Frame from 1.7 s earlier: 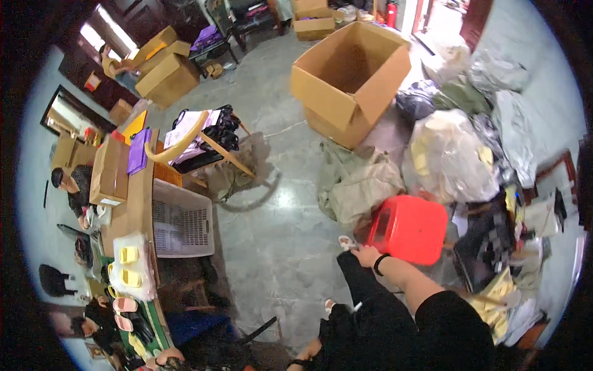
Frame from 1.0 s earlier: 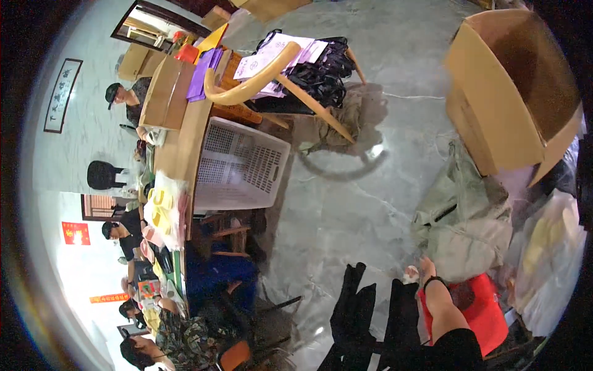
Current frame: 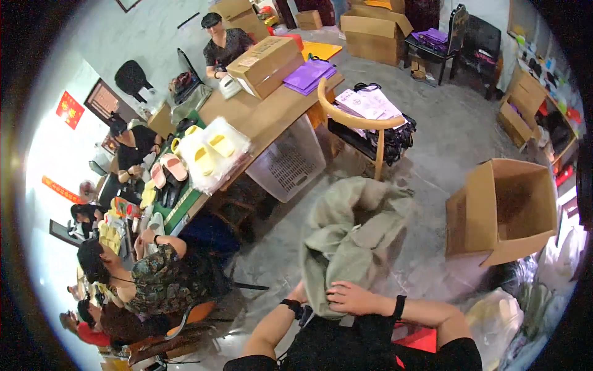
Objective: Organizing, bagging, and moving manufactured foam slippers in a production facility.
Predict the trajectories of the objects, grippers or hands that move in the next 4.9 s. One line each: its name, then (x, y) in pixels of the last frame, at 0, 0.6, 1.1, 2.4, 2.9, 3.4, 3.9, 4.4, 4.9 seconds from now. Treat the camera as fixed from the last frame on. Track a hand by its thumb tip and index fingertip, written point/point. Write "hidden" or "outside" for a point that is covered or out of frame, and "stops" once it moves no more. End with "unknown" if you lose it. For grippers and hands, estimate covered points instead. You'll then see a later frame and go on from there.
green woven sack: (352, 237) (302, 248) (272, 254) (339, 187) (308, 193) (307, 176) (292, 166) (308, 159) (345, 139)
left hand: (315, 270)/(327, 272) (274, 255)/(280, 250) (246, 262)/(256, 263) (302, 193)/(297, 200) (284, 159)/(289, 158) (245, 152)/(252, 148) (215, 131)/(223, 122) (239, 113)/(244, 108) (284, 101)/(285, 97)
right hand: (340, 307)/(331, 305) (341, 297)/(344, 285) (284, 295)/(280, 288) (280, 226)/(278, 220) (304, 230)/(304, 222) (348, 156)/(349, 133) (382, 153)/(387, 152) (401, 174)/(405, 173) (428, 139)/(430, 137)

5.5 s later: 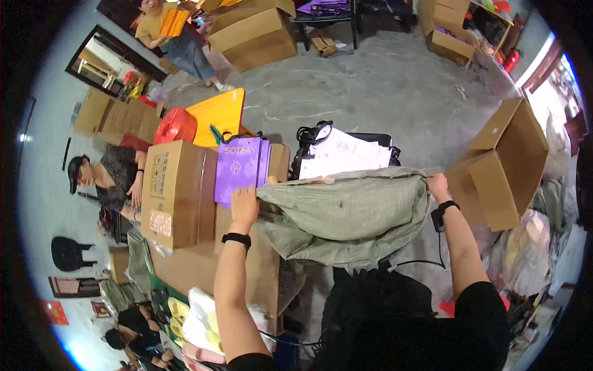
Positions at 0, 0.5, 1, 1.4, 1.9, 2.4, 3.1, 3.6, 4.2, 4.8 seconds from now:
green woven sack: (345, 215) (339, 213) (337, 213) (339, 218) (338, 217) (343, 220) (339, 248) (347, 244) stops
left hand: (254, 199)/(252, 193) (272, 177)/(272, 167) (273, 174)/(268, 170) (273, 178)/(283, 184) (284, 236)/(269, 218) (337, 256)/(339, 239) (329, 312)/(323, 305) (331, 310)/(328, 306) (323, 309)/(323, 307) (324, 308)/(323, 309)
right hand: (424, 179)/(428, 178) (422, 199)/(421, 200) (420, 205)/(417, 206) (420, 205)/(418, 204) (419, 215)/(421, 214) (416, 207)/(425, 190) (374, 232)/(371, 216) (379, 305)/(387, 285) (388, 298)/(390, 286) (388, 306)/(397, 290)

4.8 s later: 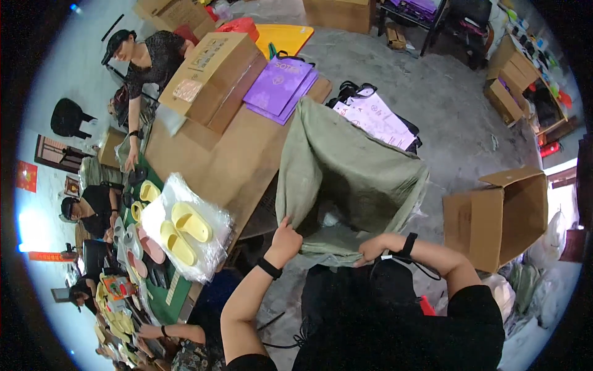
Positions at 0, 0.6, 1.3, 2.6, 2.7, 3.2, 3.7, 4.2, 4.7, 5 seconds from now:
green woven sack: (345, 185) (300, 207) (177, 207) stops
pair of yellow slippers: (184, 231) (184, 231) (187, 229) (176, 212) (184, 204) (189, 203) (176, 212) (177, 223) (182, 238) (188, 239)
left hand: (294, 241)/(291, 243) (279, 271)/(277, 259) (217, 276)/(206, 267) (218, 265)/(214, 254) (218, 262)/(212, 251) (217, 254)/(204, 240) (206, 251)/(196, 238) (203, 238)/(195, 230) (197, 232)/(194, 228) (183, 228)/(186, 223)
right hand: (356, 269)/(369, 260) (354, 242)/(350, 219) (206, 244)/(198, 237) (189, 226)/(185, 214) (193, 214)/(195, 201) (198, 208)/(198, 195) (184, 211)/(178, 201) (187, 216)/(181, 213) (191, 224)/(190, 225) (197, 226)/(198, 229)

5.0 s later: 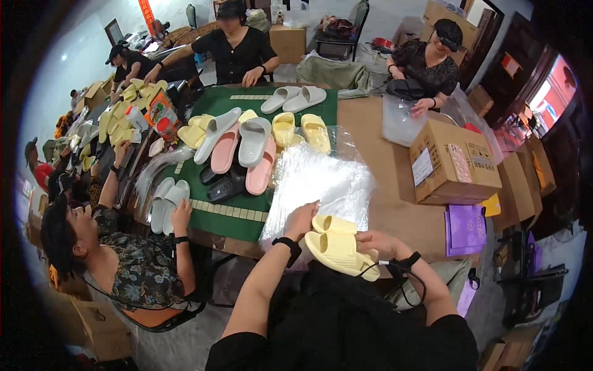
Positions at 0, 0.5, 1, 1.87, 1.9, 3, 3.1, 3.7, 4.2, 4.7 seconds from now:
pair of yellow slippers: (339, 247) (363, 230) (353, 216) (337, 201) (337, 201) (335, 196) (335, 196) (338, 193) (380, 205) (396, 215)
clear plastic bag: (326, 181) (343, 197) (349, 210) (339, 206) (338, 206) (338, 206) (337, 205) (340, 204) (389, 208) (396, 223)
left hand: (317, 209)/(319, 207) (327, 223)/(331, 208) (334, 237)/(346, 225) (317, 246)/(323, 231) (316, 247)/(323, 232) (307, 249)/(316, 235) (308, 249)/(315, 241) (325, 254)/(328, 244) (309, 250)/(313, 240) (309, 251)/(314, 240)
right hand: (358, 249)/(349, 247) (361, 241)/(360, 237) (351, 229)/(353, 222) (342, 233)/(352, 214) (343, 236)/(351, 217) (331, 247)/(324, 239) (328, 248)/(319, 235) (321, 249)/(318, 236) (416, 216)/(410, 212) (397, 231)/(393, 232)

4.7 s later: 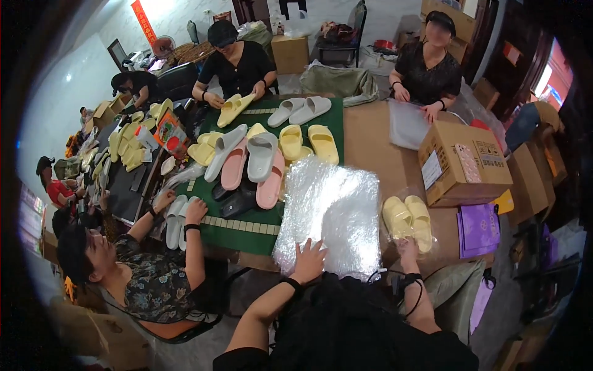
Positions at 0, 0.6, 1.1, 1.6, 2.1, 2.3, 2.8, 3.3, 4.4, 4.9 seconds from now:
pair of gray slippers: (244, 155) (244, 155) (244, 155) (244, 155) (244, 155) (246, 154) (237, 143) (251, 135) (334, 208) (332, 206)
left hand: (322, 262)/(326, 250) (321, 262)/(325, 250) (320, 262)/(324, 250) (322, 263)/(327, 250) (277, 182)/(274, 187) (256, 168)/(243, 176) (252, 152)/(243, 152) (256, 196)/(244, 185) (327, 260)/(332, 248) (324, 263)/(333, 250)
right hand: (409, 237)/(406, 238) (394, 231)/(390, 230) (400, 262)/(398, 263) (344, 262)/(341, 250) (329, 266)/(324, 254) (333, 270)/(328, 257) (333, 275)/(331, 259) (336, 274)/(329, 260) (337, 273)/(329, 263) (320, 228)/(320, 212)

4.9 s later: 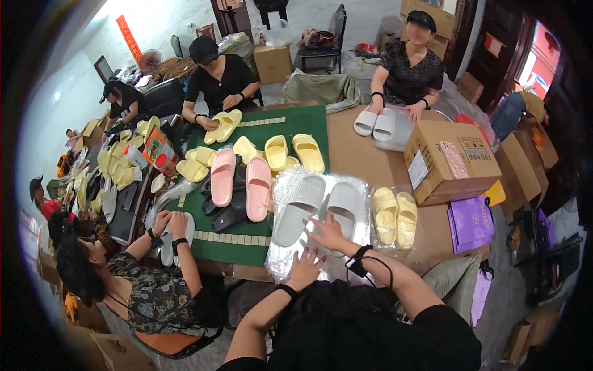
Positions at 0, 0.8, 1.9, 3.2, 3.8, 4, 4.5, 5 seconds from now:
pair of gray slippers: (321, 213) (378, 188) (349, 254) (348, 250) (372, 233) (368, 227) (350, 212) (333, 209)
clear plastic bag: hidden hidden (323, 199) (327, 193) (346, 208) (353, 212) (347, 222) (338, 222)
left hand: (318, 270)/(325, 256) (327, 253)/(320, 232) (320, 246)/(320, 238) (314, 213)/(314, 212) (338, 238)/(344, 227) (343, 245)/(350, 235) (357, 273)/(365, 268) (349, 257)/(354, 252)
right hand: (311, 236)/(309, 220) (384, 201)/(383, 197) (366, 255)/(362, 255) (365, 252)/(360, 250) (371, 238)/(374, 239) (367, 237)/(369, 237) (353, 221)/(354, 214) (348, 248)/(339, 230)

